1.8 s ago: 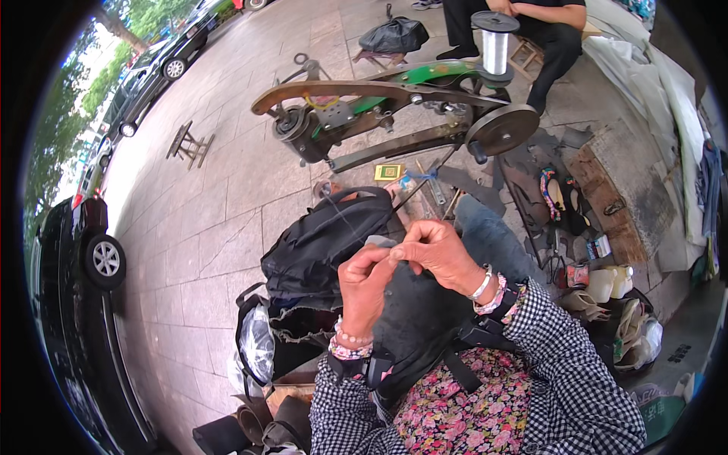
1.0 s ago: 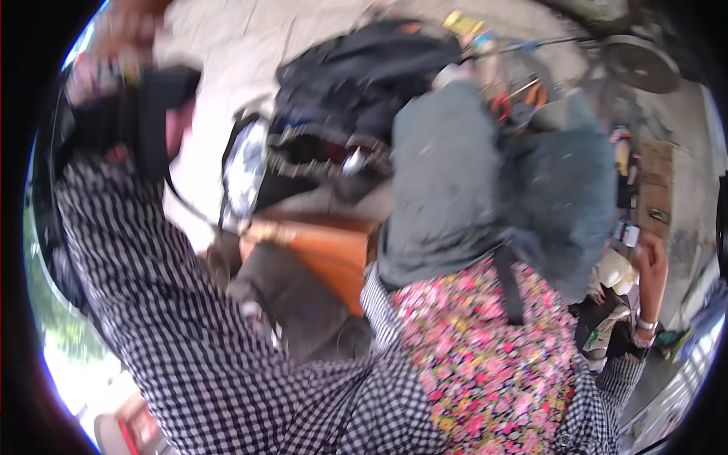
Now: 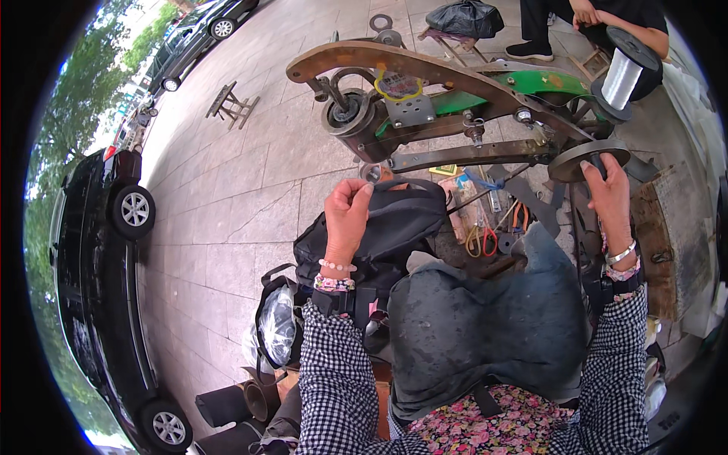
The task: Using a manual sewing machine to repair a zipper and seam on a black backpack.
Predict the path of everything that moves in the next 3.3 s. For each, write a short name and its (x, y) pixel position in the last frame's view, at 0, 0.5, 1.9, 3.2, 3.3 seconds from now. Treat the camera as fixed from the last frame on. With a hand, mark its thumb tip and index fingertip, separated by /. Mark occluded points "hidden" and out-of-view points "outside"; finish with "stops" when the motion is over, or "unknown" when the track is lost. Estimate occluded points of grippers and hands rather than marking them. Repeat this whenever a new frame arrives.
thin clear thread: (371, 183) (328, 184) hidden (363, 184) (362, 185)
left hand: (369, 186)/(370, 188) (316, 193)/(324, 196) (364, 230)/(366, 238) (361, 188)/(361, 195) (368, 186)/(367, 193)
right hand: (587, 163)/(588, 163) (602, 164)/(613, 153) (469, 237)/(467, 205) (602, 162)/(614, 155) (602, 163)/(614, 157)

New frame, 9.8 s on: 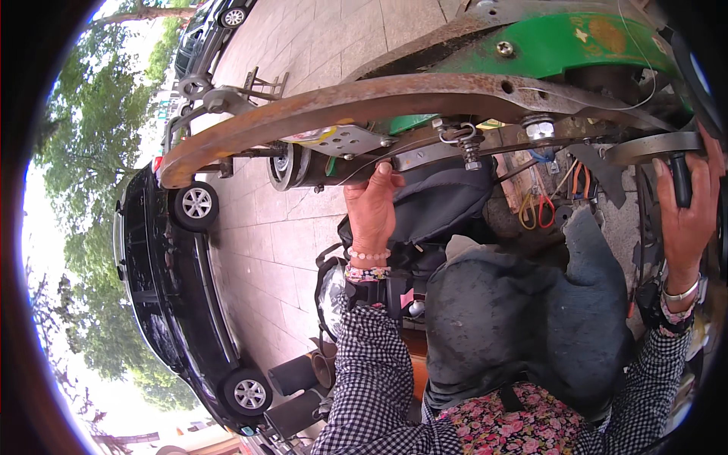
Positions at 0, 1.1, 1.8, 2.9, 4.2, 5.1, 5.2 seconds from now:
thin clear thread: (364, 168) (425, 149) (428, 144) (485, 202) hidden hidden hidden
left hand: (382, 166)/(380, 162) (421, 141)/(427, 138) (430, 147)/(425, 128) (451, 165)/(465, 162) (454, 168)/(460, 170) (469, 166)/(475, 169) (469, 166)/(475, 169)
right hand: (659, 174)/(689, 156) (455, 169)/(439, 151) (439, 143)/(433, 139) (509, 224)/(504, 215) outside unknown

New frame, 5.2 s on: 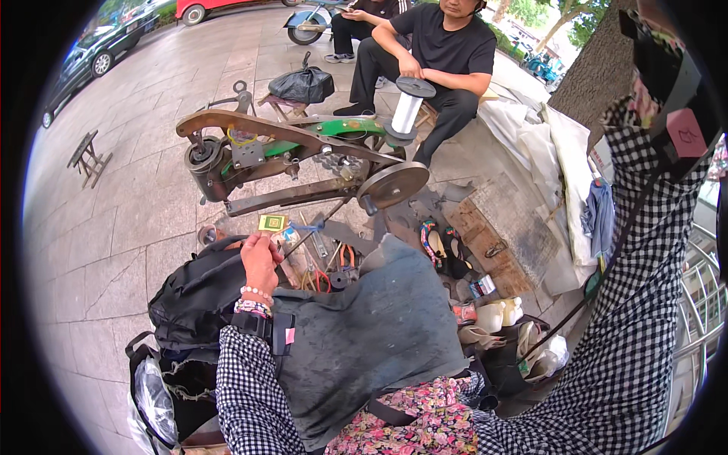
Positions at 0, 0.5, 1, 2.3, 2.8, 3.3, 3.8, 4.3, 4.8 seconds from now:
black backpack: (202, 296) (202, 296) (202, 296) (202, 294) (192, 290) (217, 293) (241, 282) (248, 276) (268, 265)
left hand: (266, 233)/(270, 235) (271, 255)/(276, 255) (184, 352)/(181, 350) (200, 321)/(184, 301) (183, 297)/(172, 281) (192, 299)/(191, 292) (239, 320)/(228, 315) (222, 319)/(220, 338) (211, 310)/(249, 337)
right hand: (698, 216)/(645, 174) (304, 247)/(277, 243) (283, 304)/(280, 303) (215, 316)/(211, 315) (195, 290)/(193, 291) (225, 292)/(220, 291) (246, 311)/(238, 306) (237, 319)/(233, 315) (227, 315)/(223, 304)

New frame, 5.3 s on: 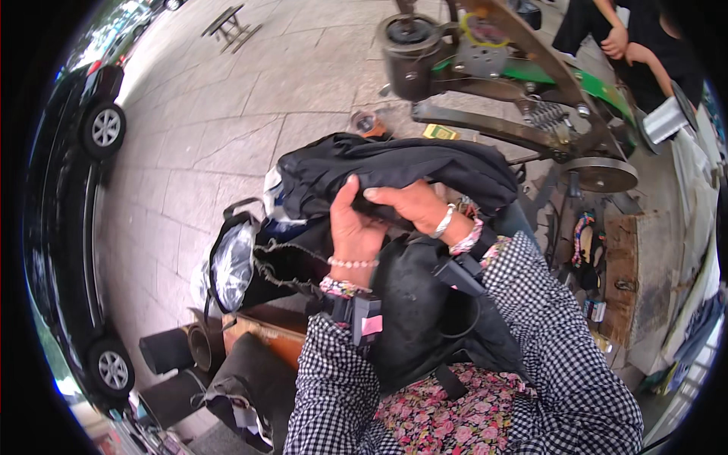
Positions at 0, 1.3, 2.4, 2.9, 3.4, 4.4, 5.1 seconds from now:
black backpack: (387, 173) (380, 189) (345, 153) (368, 147) (368, 138) (370, 155) (356, 155)
left hand: (348, 177)/(371, 173) (367, 197)/(376, 193) (356, 133)/(352, 134) (398, 128)/(394, 128) (406, 118)/(402, 120) (378, 129)/(373, 131) (366, 128)/(362, 131)
right hand: (371, 193)/(366, 183) (382, 200)/(374, 186) (544, 99)/(542, 96) (548, 102)/(553, 115) (511, 97)/(519, 103) (574, 170)/(583, 182) (603, 176)/(618, 174)

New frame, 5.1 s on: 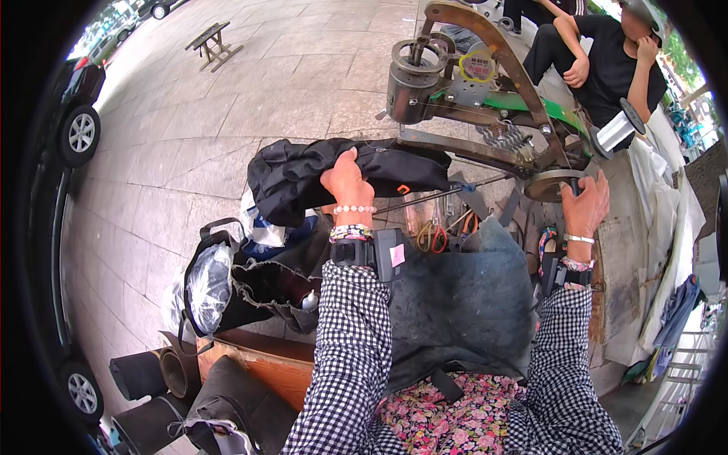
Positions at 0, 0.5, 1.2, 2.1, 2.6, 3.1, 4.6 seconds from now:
black backpack: (341, 173) (339, 172) (343, 171) (337, 174) (343, 168) (330, 177) (318, 170)
left hand: (352, 148)/(348, 150) (357, 149)/(355, 157) (370, 149)/(364, 152) (361, 154)/(355, 156) (352, 150)/(346, 148) (336, 162)/(331, 165) (333, 149)/(322, 145)
right hand: (568, 186)/(583, 183) (575, 185)/(587, 185) (586, 188)/(599, 197) (414, 139)/(416, 136) (419, 174)/(419, 171) (397, 169)/(391, 150) (399, 147)/(394, 148)

